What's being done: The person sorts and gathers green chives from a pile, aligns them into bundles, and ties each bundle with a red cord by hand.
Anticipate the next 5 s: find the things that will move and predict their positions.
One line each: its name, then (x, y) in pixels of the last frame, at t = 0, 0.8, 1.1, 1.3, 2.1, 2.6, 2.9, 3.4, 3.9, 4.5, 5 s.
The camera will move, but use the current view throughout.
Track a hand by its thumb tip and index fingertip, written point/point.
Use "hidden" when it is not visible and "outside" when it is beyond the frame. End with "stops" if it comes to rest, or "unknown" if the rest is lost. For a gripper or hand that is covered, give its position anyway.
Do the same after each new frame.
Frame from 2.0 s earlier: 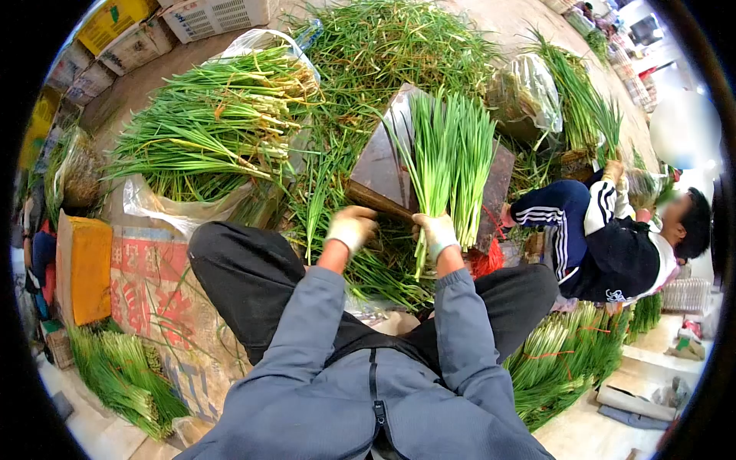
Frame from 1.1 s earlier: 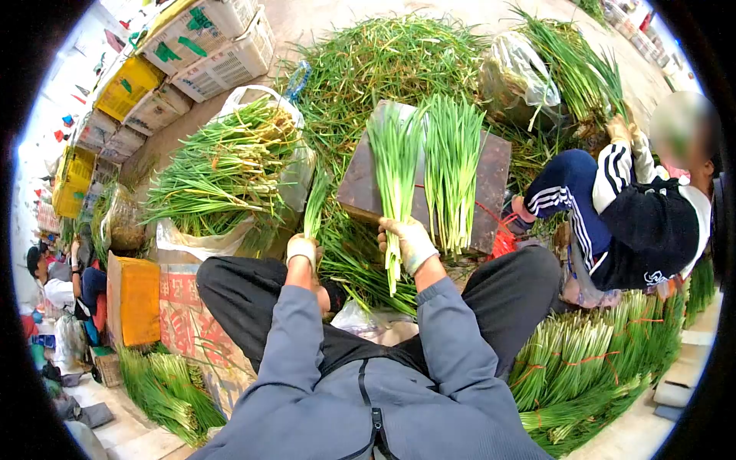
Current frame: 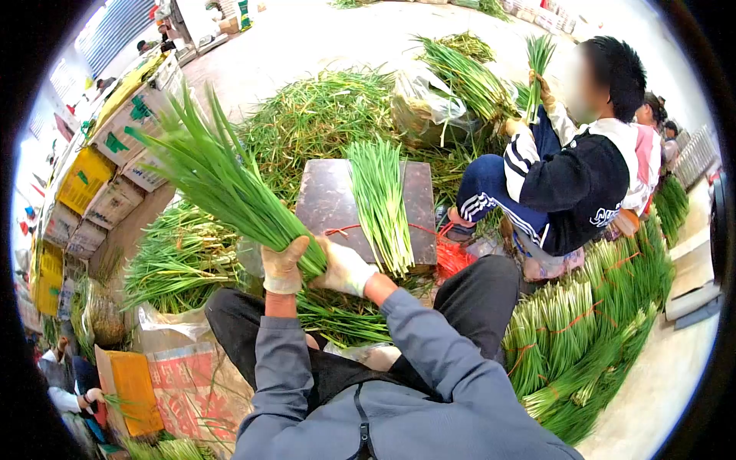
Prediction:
bunch of trimmed green chives: (236, 198) (366, 181) (371, 190) (376, 198) (367, 195) stops
clump of loose chive scraps: (343, 319) (343, 319) (343, 319) (343, 319) (343, 319) (343, 319) (343, 319) (343, 319) (343, 319) (333, 307) (324, 306)
left hand: (306, 240)/(288, 213) (347, 225)/(330, 217) (359, 228)/(356, 226) (366, 226)/(353, 222) (354, 228)/(350, 221) (291, 233)/(279, 217) (171, 278)/(169, 282) (199, 262)/(200, 279) (274, 293)/(264, 299) (299, 258)/(281, 255) (309, 296)/(317, 293)
right hand: (313, 283)/(312, 242) (357, 229)/(374, 213) (365, 228)/(387, 219) (404, 220)/(418, 223) (335, 287)/(342, 280) (336, 309)/(338, 300) (250, 282)/(250, 276) (205, 266)/(204, 248) (368, 340)/(377, 317) (390, 321)/(398, 309) (346, 311)/(352, 313)

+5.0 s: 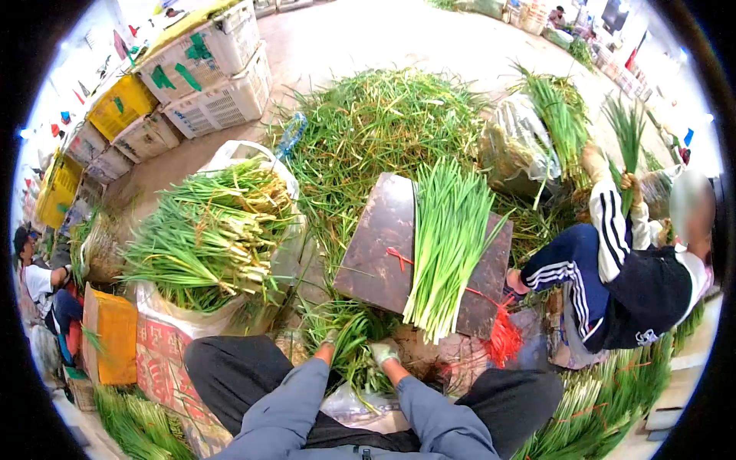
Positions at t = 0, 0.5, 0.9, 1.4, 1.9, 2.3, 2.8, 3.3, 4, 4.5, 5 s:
clump of loose chive scraps: (351, 339) (326, 296) (348, 108) hidden hidden hidden hidden hidden hidden hidden hidden
bunch of long leafy chives: hidden hidden hidden hidden (194, 229) (202, 229) (169, 227) (141, 141) (171, 235) (216, 300) (205, 310)
left hand: (338, 323)/(346, 321) (290, 311)/(311, 307) (225, 45)/(245, 45) (271, 323)/(272, 306) (208, 272)/(220, 288) (217, 267)/(211, 280) (187, 257)/(181, 264) (197, 258)/(180, 271) (188, 328)/(225, 305) (195, 324)/(213, 287) (214, 305)/(224, 295)
right hand: (371, 347)/(376, 350) (344, 330)/(347, 331) (438, 82)/(453, 80) (316, 322)/(317, 319) (214, 253)/(214, 219) (211, 268)/(222, 249) (183, 258)/(199, 238) (167, 192)/(175, 164) (228, 307)/(228, 260) (337, 392)/(334, 346) (317, 346)/(312, 335)

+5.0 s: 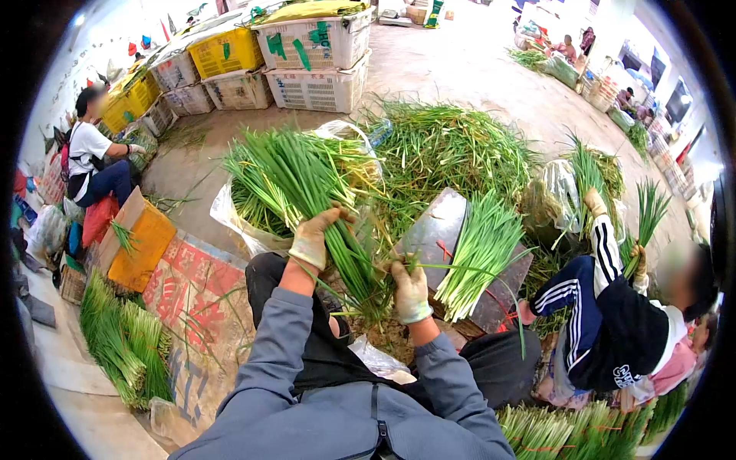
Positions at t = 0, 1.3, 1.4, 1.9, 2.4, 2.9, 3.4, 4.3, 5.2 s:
bunch of long leafy chives: (322, 213) (433, 233) (460, 225) (463, 223) (449, 209) (452, 200) (496, 212) (399, 207) (297, 201)
left hand: (334, 211)/(341, 209) (390, 265)/(384, 249) (384, 265)/(382, 252) (376, 292)/(376, 289) (383, 284)/(368, 263) (388, 259)/(376, 215) (383, 287)/(386, 276) (418, 265)/(412, 227) (300, 184)/(304, 182)
right hand: (392, 265)/(389, 259) (406, 210)/(396, 216) (433, 195)/(420, 204) (442, 188)/(437, 198) (439, 177)/(438, 179) (446, 179)/(437, 183) (488, 178)/(480, 184) (400, 224)/(409, 189) (374, 288)/(377, 282)

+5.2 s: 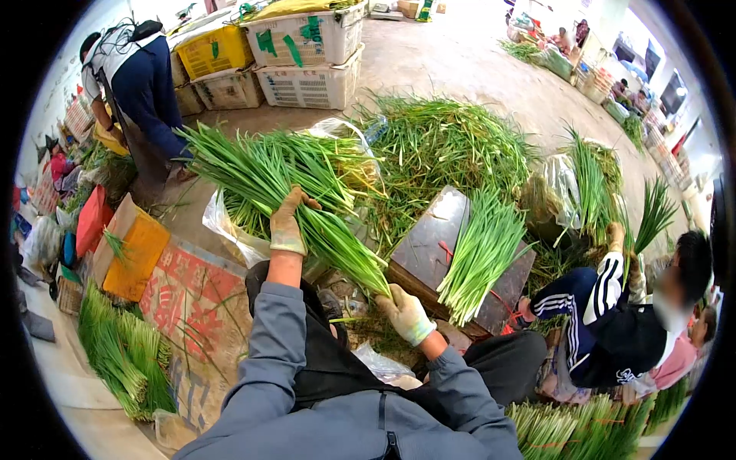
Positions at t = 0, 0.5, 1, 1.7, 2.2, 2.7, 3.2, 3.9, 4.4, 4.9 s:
bunch of long leafy chives: (293, 209) (286, 206) (288, 213) (300, 218) (266, 219) (307, 222) (309, 213) (286, 209) (286, 219) (285, 219)
left hand: (296, 192)/(300, 188) (302, 200)/(302, 190) (282, 196)/(283, 192) (300, 201)/(305, 200) (253, 199)/(259, 200) (316, 208)/(326, 210) (332, 226)/(345, 223) (298, 200)/(305, 203) (268, 196)/(266, 190) (259, 196)/(269, 193)
right hand: (379, 299)/(382, 292) (373, 299)/(378, 299) (391, 286)/(392, 274) (374, 273)/(375, 264) (465, 281)/(459, 278) (458, 235)/(457, 228) (398, 272)/(405, 266) (344, 274)/(342, 262) (357, 297)/(359, 278) (373, 281)/(367, 274)

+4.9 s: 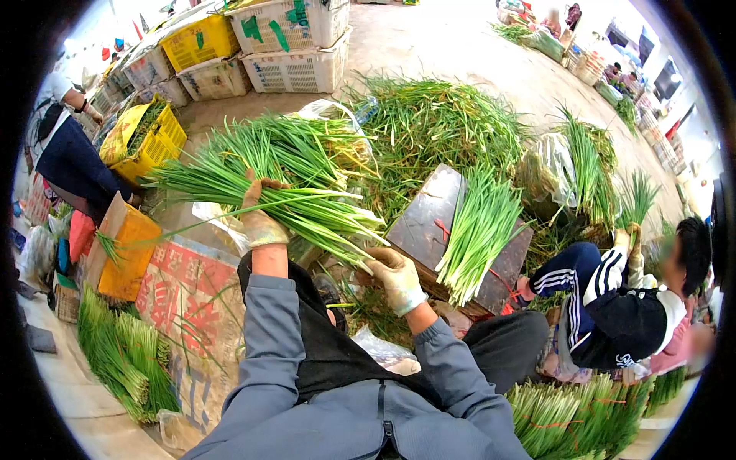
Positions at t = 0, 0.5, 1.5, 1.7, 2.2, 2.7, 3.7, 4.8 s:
bunch of long leafy chives: (276, 201) (279, 204) (287, 207) (289, 205) (296, 206) (288, 206) (311, 202) (305, 206)
left hand: (248, 178)/(259, 175) (256, 182)/(253, 168) (261, 186)/(263, 168) (268, 188)/(267, 168) (279, 194)/(274, 169) (290, 192)/(276, 170) (331, 219)/(337, 184) (316, 200)/(320, 184)
right hand: (370, 261)/(364, 255) (365, 266)/(367, 250) (371, 253)/(369, 243) (375, 249)/(374, 241) (381, 247)/(378, 241) (384, 253)/(383, 249) (369, 244)/(365, 244) (427, 324)/(417, 318)

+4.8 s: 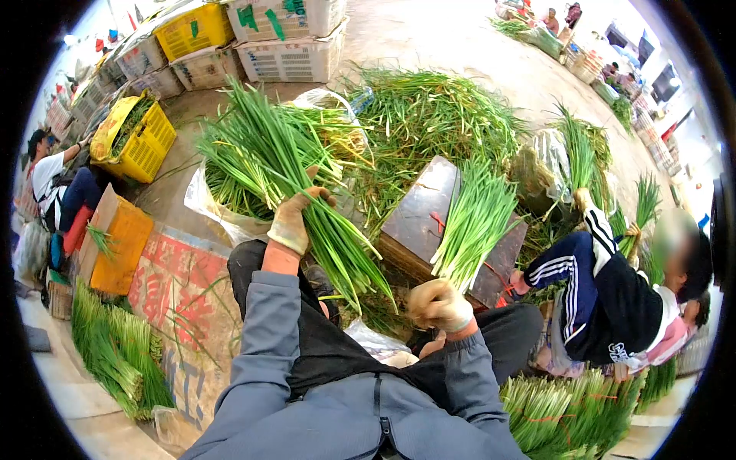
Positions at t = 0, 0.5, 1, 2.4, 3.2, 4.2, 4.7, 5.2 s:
bunch of long leafy chives: (301, 195) (392, 184) (438, 162) (394, 204) (403, 218) (399, 212) (380, 211) (396, 189)
left hand: (313, 189)/(316, 173) (406, 216)/(405, 200) (447, 189)/(454, 186) (404, 252)/(413, 242) (405, 265)/(416, 254) (413, 255)/(419, 254) (402, 246)/(408, 246) (408, 256)/(410, 243)
right hand: (426, 317)/(416, 310) (370, 271)/(411, 230) (426, 214)/(445, 178) (411, 290)/(406, 294) (428, 273)/(432, 265) (427, 263)/(427, 261) (456, 274)/(455, 265) (432, 329)/(429, 314)

